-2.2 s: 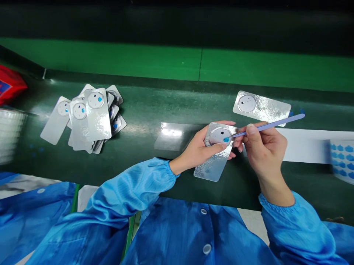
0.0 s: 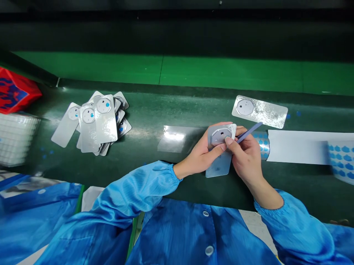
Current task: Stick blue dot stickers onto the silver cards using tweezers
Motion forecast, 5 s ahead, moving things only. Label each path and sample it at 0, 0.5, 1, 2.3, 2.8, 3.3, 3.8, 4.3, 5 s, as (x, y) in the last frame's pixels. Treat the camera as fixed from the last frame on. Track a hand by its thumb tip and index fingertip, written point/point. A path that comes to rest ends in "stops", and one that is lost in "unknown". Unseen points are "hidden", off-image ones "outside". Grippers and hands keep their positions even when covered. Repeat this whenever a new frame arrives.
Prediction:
purple tweezers: (248, 132) (247, 136) hidden (287, 117) (281, 127) (274, 130) (269, 131) (272, 131) (256, 132)
silver card: (220, 150) (211, 145) (115, 121) (88, 122) stops
silver card: (260, 112) (260, 112) hidden (209, 146) (212, 149) (214, 152) (216, 154) (216, 153) (220, 151)
left hand: (231, 145)/(230, 125) (227, 138)/(220, 133) (109, 100)/(108, 98) (226, 136)/(224, 130) (231, 142)/(226, 142) (234, 149)/(233, 127) (236, 153)/(239, 132) (235, 154)/(239, 133) (234, 146)/(234, 119)

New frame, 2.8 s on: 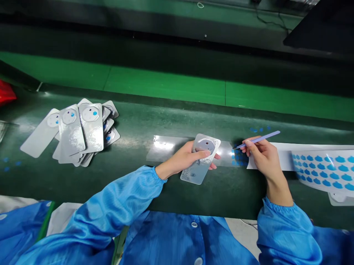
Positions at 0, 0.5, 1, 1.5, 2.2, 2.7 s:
purple tweezers: (258, 139) (251, 142) (247, 143) (249, 143) (237, 144) (230, 144)
left hand: (216, 153)/(213, 152) (219, 159)/(219, 139) (220, 162)/(223, 143) (220, 163)/(224, 144) (218, 156)/(219, 132) (218, 157)/(218, 133)
right hand: (245, 142)/(243, 144) (240, 143)/(236, 148) (232, 144)/(231, 150) (232, 145)/(231, 150) unknown

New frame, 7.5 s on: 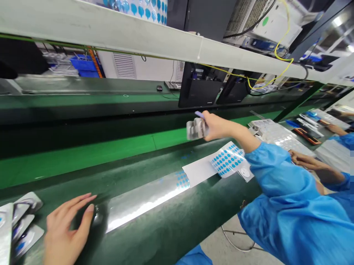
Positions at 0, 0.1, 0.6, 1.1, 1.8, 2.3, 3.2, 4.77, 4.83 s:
purple tweezers: (200, 116) (176, 129) (158, 156) (162, 165) (191, 170) (184, 172) (172, 177) (179, 177) (181, 176)
stack of silver cards: (197, 129) (175, 145) (157, 166) (163, 165) stops
silver card: hidden hidden hidden (141, 195) (150, 213) (153, 214) (155, 214) (37, 240) (3, 253)
blue dot sticker: hidden hidden hidden hidden hidden (178, 191) (169, 197) hidden hidden
right hand: (205, 140)/(201, 124) (187, 154)/(181, 138) (161, 174)/(156, 157) (150, 181)/(150, 167) (183, 174)/(187, 179) (176, 174)/(179, 180) (161, 184)/(166, 187) (178, 177)/(180, 179) (179, 175)/(180, 178)

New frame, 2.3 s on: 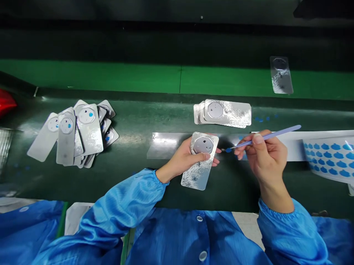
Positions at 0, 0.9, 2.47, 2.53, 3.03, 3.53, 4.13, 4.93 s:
purple tweezers: (265, 138) (246, 139) (257, 142) (261, 143) (301, 131) (261, 129) (258, 141) (243, 128)
silver card: (200, 161) (201, 162) (108, 137) (90, 135) stops
silver card: (281, 75) (281, 75) (281, 75) (281, 75) (281, 75) (219, 62) (183, 134) (197, 155)
blue dot sticker: (228, 150) (213, 149) hidden hidden (83, 121) stops
left hand: (217, 157)/(214, 141) (218, 152)/(216, 142) (114, 116)/(89, 102) (93, 114)/(63, 100) (203, 57)/(198, 48) (227, 57)/(223, 31) (201, 119)/(194, 94) (211, 153)/(211, 132)
right hand: (253, 136)/(246, 143) (226, 140)/(226, 145) (260, 143)/(253, 145) (262, 142)/(254, 144) (282, 126)/(269, 131) (254, 129)/(245, 139) (248, 143)/(242, 150) (233, 131)/(228, 138)

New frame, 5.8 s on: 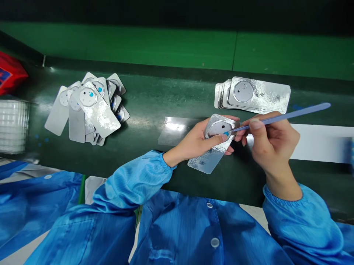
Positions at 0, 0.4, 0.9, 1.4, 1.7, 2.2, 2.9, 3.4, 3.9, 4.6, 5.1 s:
purple tweezers: (279, 118) (286, 128) (292, 132) (290, 137) (289, 137) (291, 139) (292, 142) (272, 139) (296, 131) (331, 119) (311, 120)
silver card: (213, 144) (214, 145) (216, 144) (215, 144) (216, 144) (217, 144) (216, 144) (213, 144) (94, 118) (75, 118) (75, 118)
blue dot sticker: (226, 134) (226, 134) (227, 134) (227, 132) (227, 132) (228, 133) (224, 136) (220, 136) (216, 136) stops
left hand: (238, 138)/(235, 125) (239, 135)/(228, 131) (239, 140)/(228, 131) (240, 136)/(224, 129) (239, 138)/(227, 131) (240, 138)/(229, 131) (229, 141)/(223, 129) (237, 136)/(224, 127) (91, 100)/(64, 84) (237, 103)/(237, 83) (233, 97)/(238, 74)
right hand: (250, 122)/(243, 129) (254, 128)/(246, 130) (258, 133)/(247, 134) (257, 134)/(249, 135) (256, 134)/(249, 133) (258, 135)/(250, 133) (258, 140)/(249, 137) (277, 133)/(264, 138) unknown

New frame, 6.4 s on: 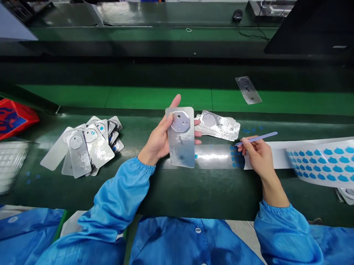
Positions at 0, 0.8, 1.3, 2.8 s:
purple tweezers: (256, 139) (229, 138) (229, 140) (232, 141)
silver card: (181, 137) (194, 161) (196, 161) (197, 160)
left hand: (174, 111)/(183, 99) (207, 157)/(207, 141) stops
right hand: (241, 139)/(241, 143) (214, 140)/(214, 146) (213, 141)/(216, 147) (219, 141)/(222, 148)

